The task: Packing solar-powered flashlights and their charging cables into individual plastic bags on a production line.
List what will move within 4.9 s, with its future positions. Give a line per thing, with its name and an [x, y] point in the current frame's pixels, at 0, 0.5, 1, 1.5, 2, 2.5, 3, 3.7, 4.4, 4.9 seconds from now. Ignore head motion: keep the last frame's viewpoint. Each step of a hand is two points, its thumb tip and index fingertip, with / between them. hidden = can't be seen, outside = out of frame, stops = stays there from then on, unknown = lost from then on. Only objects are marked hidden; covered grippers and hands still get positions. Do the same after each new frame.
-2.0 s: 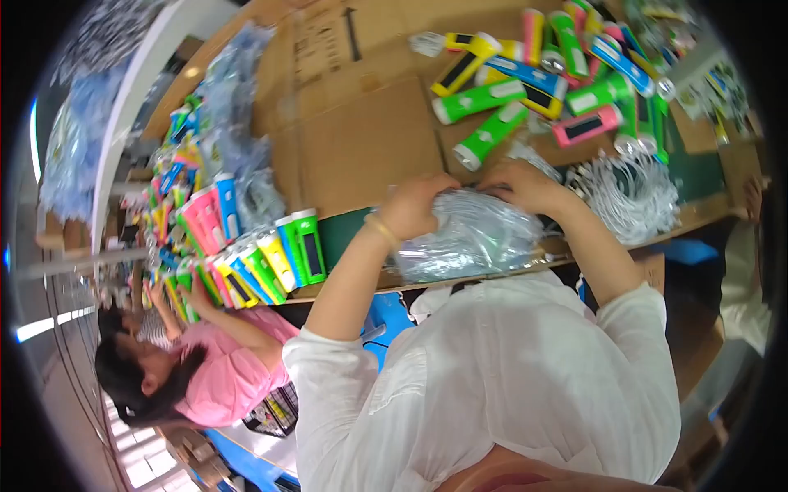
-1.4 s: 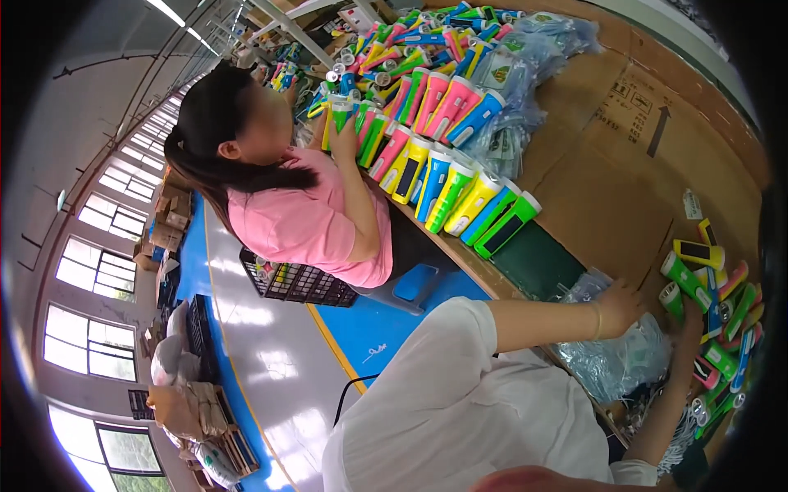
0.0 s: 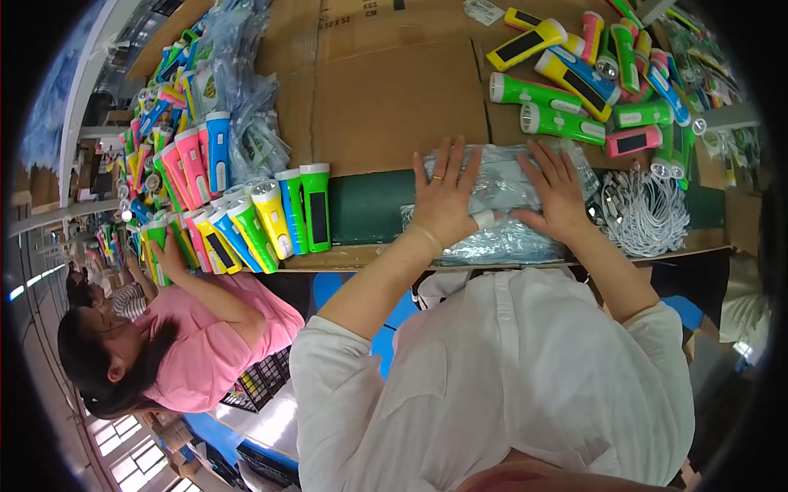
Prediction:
left hand: [494, 215]/[475, 150] [470, 217]/[452, 156] [453, 291]/[483, 274] [452, 303]/[454, 290] [437, 283]/[447, 268] [485, 237]/[491, 223] [465, 246]/[472, 234] stops
right hand: [519, 213]/[522, 158] [514, 221]/[517, 170] [584, 217]/[605, 181] [543, 288]/[540, 283] [583, 244]/[577, 235] unknown

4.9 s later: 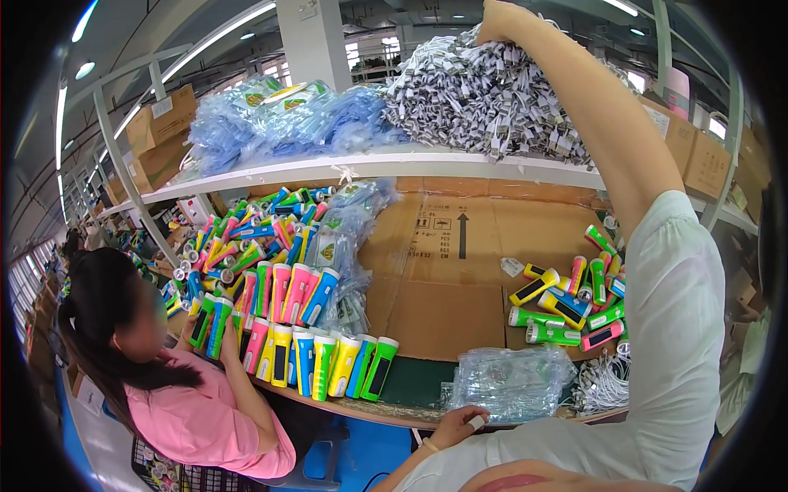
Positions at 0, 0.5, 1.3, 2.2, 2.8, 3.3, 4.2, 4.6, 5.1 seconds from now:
bundle of white USB cables: [474, 44] [479, 17] [500, 359] [504, 384] [506, 398] [505, 404] [509, 407] [507, 404] [506, 400]
strip of clear plastic wrap: hidden hidden [492, 359] [496, 386] [497, 399] [497, 407] [501, 408] [499, 406] [502, 400]
left hand: [482, 419]/[487, 412] [478, 419]/[483, 415] [482, 390]/[462, 344] [480, 372]/[480, 364] [482, 382]/[485, 373] [480, 387]/[489, 379] [484, 387]/[496, 379] [479, 387]/[492, 380] [475, 386]/[486, 378]
right hand: [477, 41]/[495, 27] [530, 56]/[550, 6] [540, 351]/[518, 343] [534, 376]/[526, 361] [524, 383]/[517, 382] [519, 377]/[519, 372] [520, 391]/[525, 385] [523, 384]/[522, 381] [530, 391]/[531, 386]

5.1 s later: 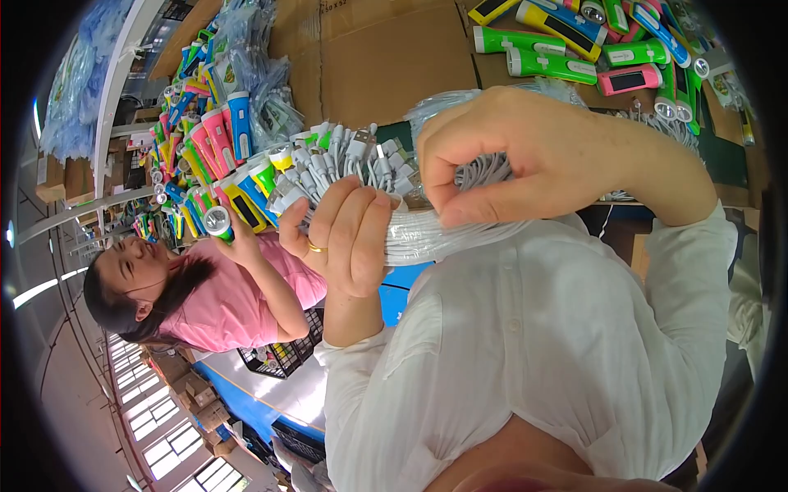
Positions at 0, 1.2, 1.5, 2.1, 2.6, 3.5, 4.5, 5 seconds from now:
bundle of white USB cables: [425, 234] [300, 150] [739, 340] [335, 26] [689, 102] [724, 179] [664, 180] [664, 180]
strip of clear plastic wrap: [415, 236] [441, 167] [512, 167] [594, 172] [704, 297] [615, 247] hidden hidden
left hand: [387, 198]/[384, 195] [344, 116]/[323, 91] [400, 117]/[369, 86] [393, 42]/[377, 16] [512, 38]/[520, 12] [638, 193]/[667, 157] [553, 158]/[579, 130] [514, 164]/[519, 142]
right hand: [458, 228]/[465, 208] [531, 234]/[528, 221] [483, 57]/[474, 51] [623, 148]/[621, 146] unknown

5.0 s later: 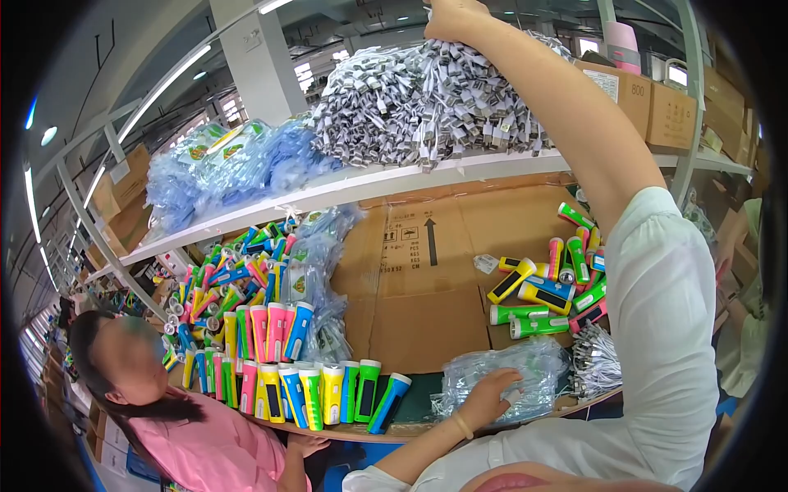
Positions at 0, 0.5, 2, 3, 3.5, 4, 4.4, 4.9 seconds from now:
bundle of white USB cables: [443, 52] [456, 47] [470, 347] [513, 342] [504, 338] [514, 346] [515, 356] [516, 371]
strip of clear plastic wrap: hidden hidden hidden [502, 375] [497, 364] [516, 352] [518, 357] [523, 365]
left hand: [515, 394]/[519, 378] [507, 386]/[510, 370] [499, 362]/[493, 358] [509, 383]/[506, 361] [507, 371]/[502, 353] [499, 365]/[503, 344] [497, 372]/[502, 352] [501, 382]/[513, 364]
right hand: [431, 25]/[432, 6] [498, 39]/[510, 5] [504, 355]/[506, 356] [520, 355]/[510, 335] [545, 351]/[541, 339] [538, 350]/[543, 343] [549, 338]/[551, 330] [544, 355]/[543, 347]

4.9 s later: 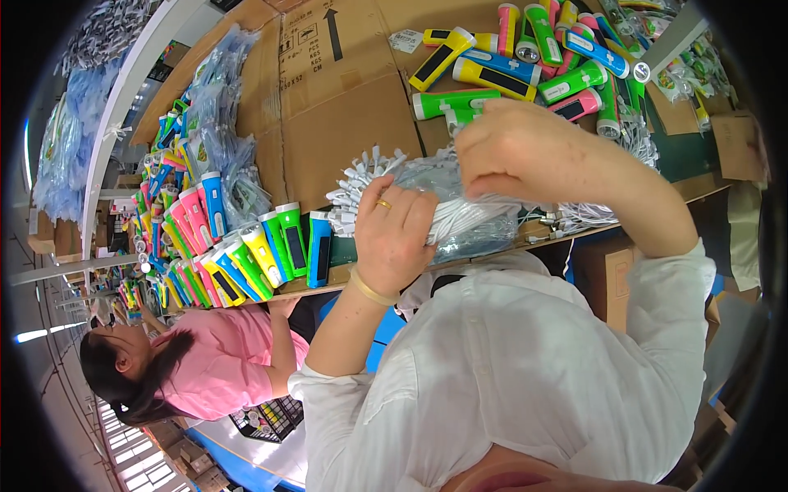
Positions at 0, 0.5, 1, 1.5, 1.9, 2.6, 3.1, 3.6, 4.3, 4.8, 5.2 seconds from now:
bundle of white USB cables: [443, 209] [428, 207] [408, 171] [456, 224] [538, 125] [517, 65] [635, 170] [635, 164] [623, 167] [606, 175] [609, 180]
strip of clear plastic wrap: [448, 207] [464, 242] [419, 250] [558, 238] [648, 229] [682, 313] [623, 315] hidden hidden hidden hidden
blue and green flashlight pair: hidden hidden hidden hidden hidden hidden hidden hidden hidden [577, 22] [493, 72]
left hand: [425, 225]/[433, 203] [403, 202]/[402, 179] [368, 191]/[354, 159] [400, 186]/[395, 170] [468, 129]/[473, 97] [472, 84]/[480, 61] [600, 164]/[606, 143] [602, 199]/[605, 164] [603, 204]/[608, 166] [604, 200]/[620, 156] [559, 208]/[575, 171]
right hand: [477, 194]/[475, 179] [466, 283]/[479, 284] [479, 268]/[475, 263] [573, 140]/[570, 156] [686, 233]/[672, 241] [754, 264]/[748, 269] [642, 250]/[643, 251] [664, 159]/[669, 163] [582, 81]/[589, 57] [571, 46]/[569, 8] [505, 80]/[483, 50]

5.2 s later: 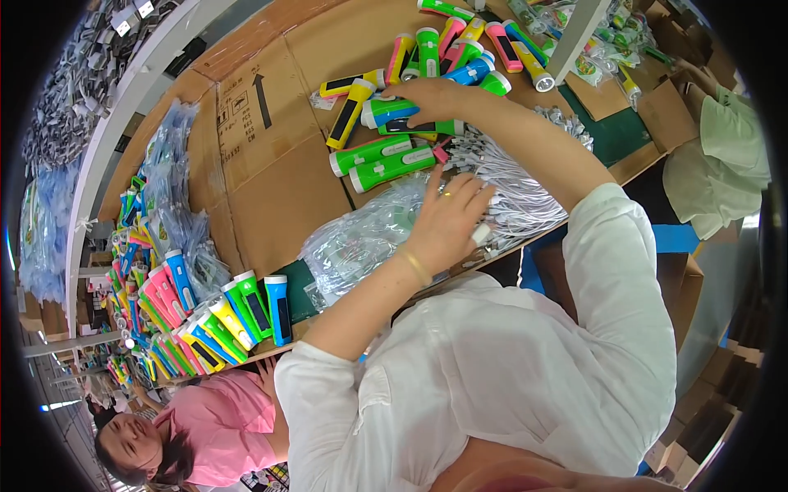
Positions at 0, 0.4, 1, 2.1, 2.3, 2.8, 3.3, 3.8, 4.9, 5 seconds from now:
stack of clear plastic bags: [367, 240] [382, 246] [407, 232] [395, 250] stops
bundle of white USB cables: [517, 191] [488, 181] stops
pink solar flashlight: hidden hidden hidden hidden hidden hidden hidden hidden [378, 210] [378, 227]
single clear plastic bag: hidden hidden hidden [394, 217] [391, 219] [375, 226] [373, 250] [374, 247] [399, 272] [399, 274]
left hand: [482, 227]/[488, 189] [373, 252]/[340, 217] [393, 242]/[361, 208] [372, 234]/[368, 217] [371, 229]/[371, 213] [353, 248]/[353, 241] [351, 260]/[347, 255] [349, 266]/[351, 255] [381, 283]/[380, 276] [378, 281]/[373, 274]
right hand: [414, 116]/[390, 93] [496, 101]/[500, 96] [466, 64]/[467, 52] [410, 201]/[399, 185] [393, 215]/[383, 204] [400, 219]/[398, 214] [381, 245]/[357, 249] [383, 250]/[377, 245] [382, 222]/[365, 182] [384, 239]/[367, 202]

